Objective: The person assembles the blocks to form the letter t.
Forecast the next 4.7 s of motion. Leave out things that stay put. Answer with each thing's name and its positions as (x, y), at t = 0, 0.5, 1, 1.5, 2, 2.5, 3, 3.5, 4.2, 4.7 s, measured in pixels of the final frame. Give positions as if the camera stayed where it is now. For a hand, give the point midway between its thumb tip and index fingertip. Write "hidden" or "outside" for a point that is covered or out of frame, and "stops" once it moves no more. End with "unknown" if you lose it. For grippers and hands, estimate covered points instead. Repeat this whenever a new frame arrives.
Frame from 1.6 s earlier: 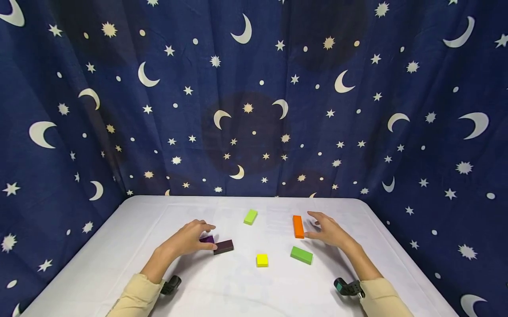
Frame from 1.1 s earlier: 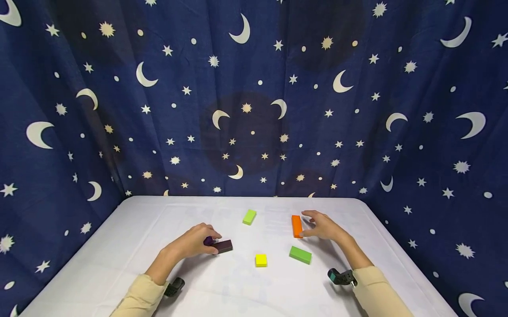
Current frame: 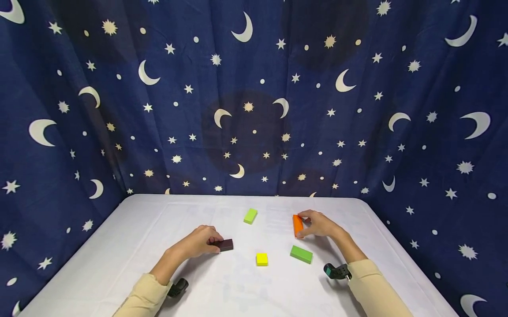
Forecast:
orange block: (298, 225) (298, 225) (297, 225) (297, 225) (290, 224) (284, 225) (277, 228) (270, 233) (262, 237) (258, 239)
right hand: (298, 227) (298, 227) (297, 227) (296, 226) (290, 226) (283, 227) (275, 230) (268, 235) (260, 239) (255, 241)

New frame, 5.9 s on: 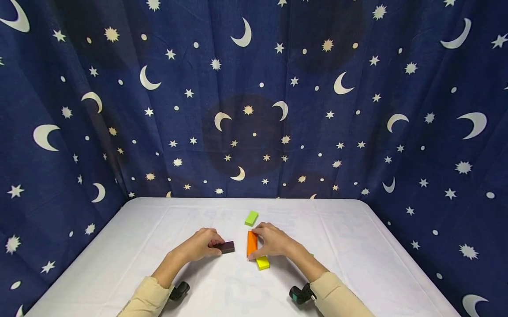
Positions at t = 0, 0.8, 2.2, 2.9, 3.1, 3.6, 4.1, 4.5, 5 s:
dark brown block: (225, 247) (224, 248) (225, 248) (225, 248) (225, 248) (227, 242) (230, 234) (234, 230) (238, 227)
left hand: (221, 252) (222, 251) (222, 252) (222, 252) (221, 252) (223, 246) (227, 237) (231, 232) (235, 230)

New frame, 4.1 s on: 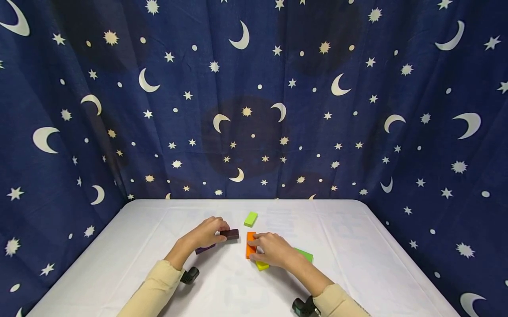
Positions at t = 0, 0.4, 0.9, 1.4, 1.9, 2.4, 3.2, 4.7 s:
dark brown block: (229, 235) (234, 230) (237, 228) (239, 229) (242, 229) stops
left hand: (226, 238) (230, 233) (234, 231) (236, 231) (239, 232) (240, 232) (240, 232) (249, 250)

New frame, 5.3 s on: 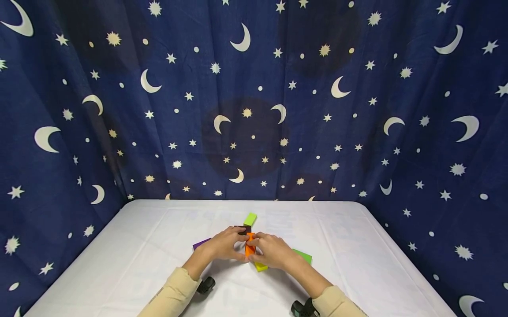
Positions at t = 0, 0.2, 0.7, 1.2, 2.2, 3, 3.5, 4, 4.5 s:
right hand: (247, 254) (247, 255) (255, 232) (256, 224) (253, 220) (255, 223) (255, 223) stops

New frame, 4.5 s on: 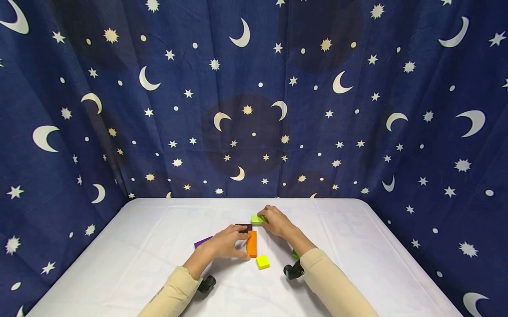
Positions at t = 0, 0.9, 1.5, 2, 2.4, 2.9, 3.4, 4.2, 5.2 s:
right hand: (260, 221) (263, 225) (263, 227) (262, 229) (261, 230) (261, 230) (261, 231) (253, 238) (248, 246)

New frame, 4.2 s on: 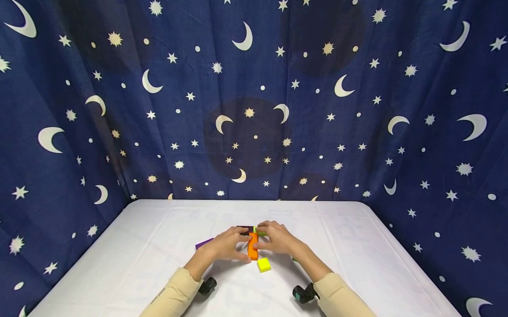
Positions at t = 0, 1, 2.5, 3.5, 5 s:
left hand: (250, 251) (250, 252) (215, 245) (204, 251) (205, 251)

